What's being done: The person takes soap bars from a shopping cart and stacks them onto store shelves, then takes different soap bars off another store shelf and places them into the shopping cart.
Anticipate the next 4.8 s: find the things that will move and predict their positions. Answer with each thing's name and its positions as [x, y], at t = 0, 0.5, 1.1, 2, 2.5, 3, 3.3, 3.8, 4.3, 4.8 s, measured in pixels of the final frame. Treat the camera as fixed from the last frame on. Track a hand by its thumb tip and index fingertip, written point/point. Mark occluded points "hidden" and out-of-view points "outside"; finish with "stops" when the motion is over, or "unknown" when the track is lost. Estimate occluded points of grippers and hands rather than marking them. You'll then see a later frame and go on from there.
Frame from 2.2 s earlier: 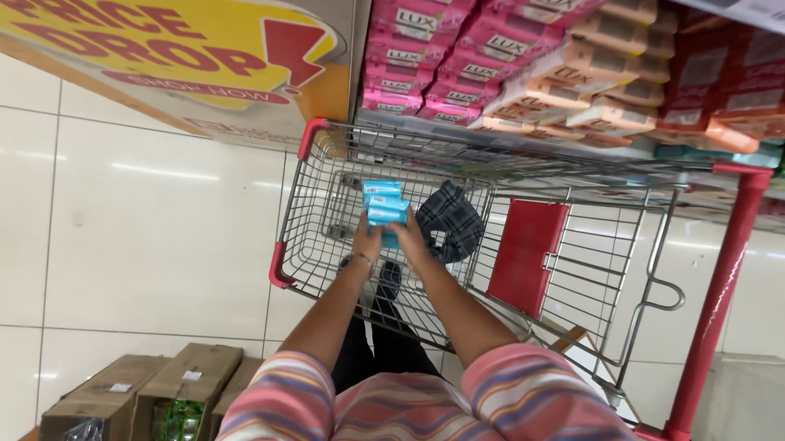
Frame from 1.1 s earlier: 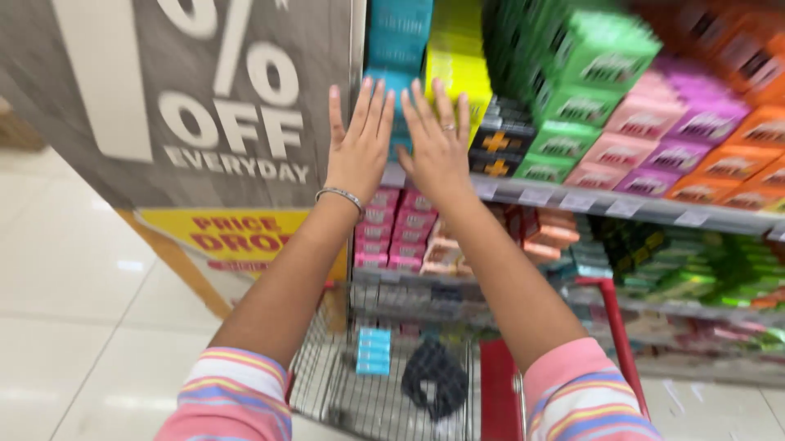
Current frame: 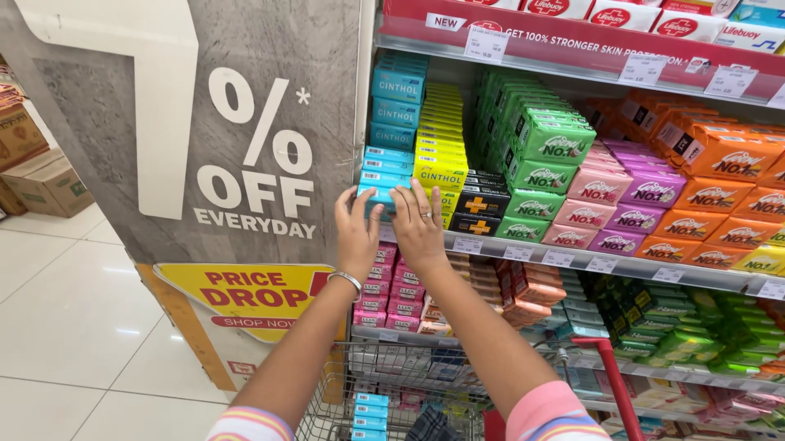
blue Cinthol soap multipack: [385, 175] [381, 212] [387, 396] [383, 407] [373, 402] stops
blue Cinthol soap multipack: [385, 213] [385, 213] [385, 213] [385, 213] [385, 213] [385, 213] [387, 180] [376, 209] [380, 223] [384, 346]
left hand: [383, 207]/[374, 188] [364, 227]/[357, 216] [388, 411]/[370, 398] [382, 431]/[360, 406] [378, 253]/[374, 230] [378, 224]/[380, 200] [369, 234]/[381, 202] [355, 219]/[361, 214] [366, 235]/[359, 235] [379, 368]/[370, 357]
right hand: [392, 211]/[394, 190] [396, 231]/[415, 218] [393, 408]/[402, 388] [396, 417]/[405, 394] [387, 256]/[377, 227] [390, 223]/[389, 196] [391, 220]/[386, 195] [385, 205]/[375, 199] [379, 256]/[385, 245] [394, 362]/[400, 343]

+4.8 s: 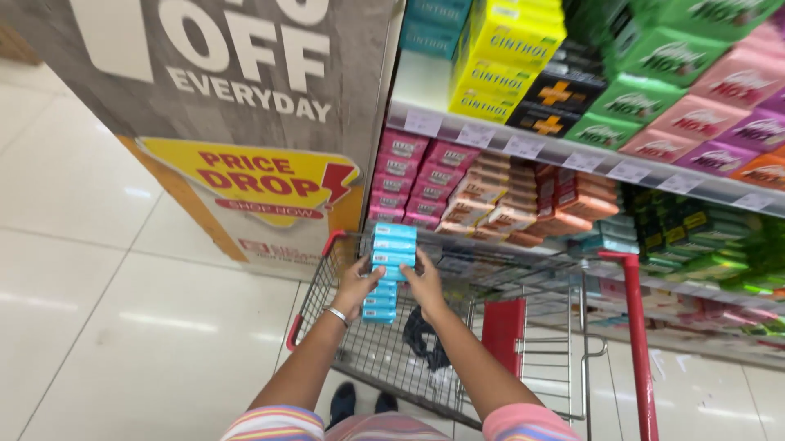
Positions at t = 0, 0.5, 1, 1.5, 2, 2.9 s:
blue Cinthol soap multipack: [394, 250] [376, 288] [376, 286] [383, 302] hidden hidden
left hand: [384, 268]/[375, 254] [367, 306]/[358, 291] [366, 305]/[359, 286] [411, 167]/[407, 136] outside outside
right hand: [401, 266]/[409, 247] [381, 301]/[393, 281] [384, 304]/[398, 282] [420, 164]/[422, 134] outside outside

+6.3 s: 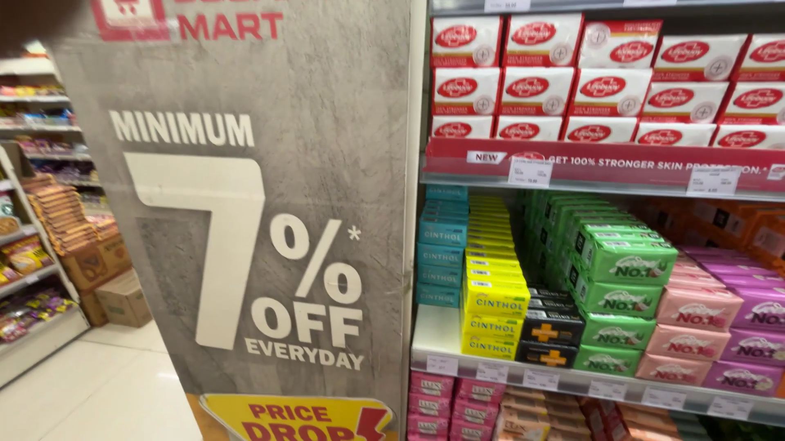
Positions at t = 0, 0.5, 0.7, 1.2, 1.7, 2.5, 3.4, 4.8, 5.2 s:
blue Cinthol soap multipack: [443, 228] [443, 228] [443, 228] [443, 228] [460, 211] [451, 209] [447, 212] stops

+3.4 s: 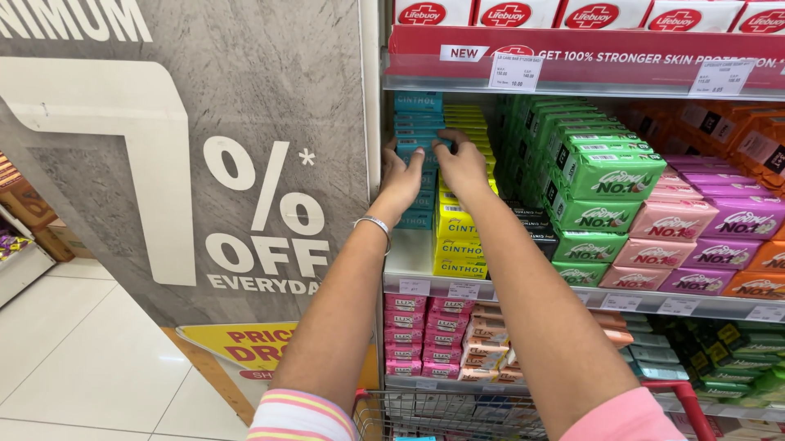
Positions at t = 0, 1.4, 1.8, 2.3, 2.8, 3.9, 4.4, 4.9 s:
left hand: [420, 150]/[395, 137] [419, 159]/[393, 143] [418, 160]/[391, 143] stops

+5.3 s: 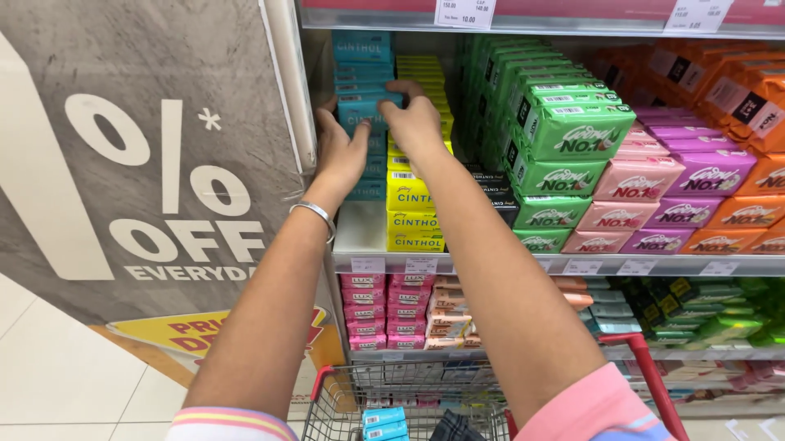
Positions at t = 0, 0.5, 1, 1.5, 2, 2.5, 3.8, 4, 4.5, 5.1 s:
blue Cinthol soap multipack: [365, 103] [362, 98] [404, 171] [391, 378] [390, 407] [393, 407] outside stops
blue Cinthol soap multipack: [377, 146] [377, 146] [377, 146] hidden hidden hidden [379, 90] [376, 101] [394, 89] [436, 78]
left hand: [364, 119]/[335, 97] [347, 91]/[340, 86] [385, 150]/[368, 140] [382, 416]/[349, 354] [384, 423]/[366, 390] [390, 424]/[365, 394] [378, 123]/[346, 103] [379, 128]/[350, 105] [381, 94]/[361, 76] [406, 127]/[395, 114]
right hand: [380, 102]/[388, 83] [384, 79]/[388, 80] [444, 153]/[458, 131] [420, 396]/[420, 346] [402, 421]/[405, 391] [401, 423]/[413, 385] [384, 117]/[398, 70] [392, 118]/[393, 78] [403, 63]/[413, 59] [459, 79]/[485, 48]

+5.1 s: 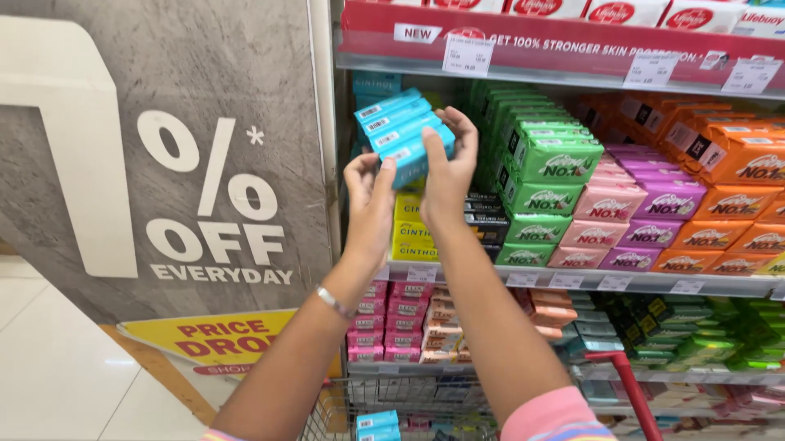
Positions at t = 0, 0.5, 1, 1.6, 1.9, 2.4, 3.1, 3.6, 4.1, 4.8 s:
blue Cinthol soap multipack: [404, 135] [376, 351] [367, 418] [366, 418] [369, 416] [359, 424] stops
blue Cinthol soap multipack: hidden hidden hidden hidden hidden hidden [357, 173] [346, 186] [339, 185] [345, 185]
left hand: [386, 168]/[380, 158] [362, 374]/[331, 328] [354, 424]/[343, 403] [355, 418]/[343, 402] [358, 416]/[341, 402] [356, 386]/[336, 364] [376, 194]/[340, 168] [367, 205]/[327, 183] stops
right hand: [427, 135]/[447, 114] [397, 372]/[404, 328] [377, 431]/[385, 398] [378, 428]/[385, 397] [382, 428]/[388, 402] [382, 397]/[379, 373] [354, 163]/[347, 145] [356, 192]/[345, 172] [357, 214]/[334, 159] [355, 212]/[337, 153]

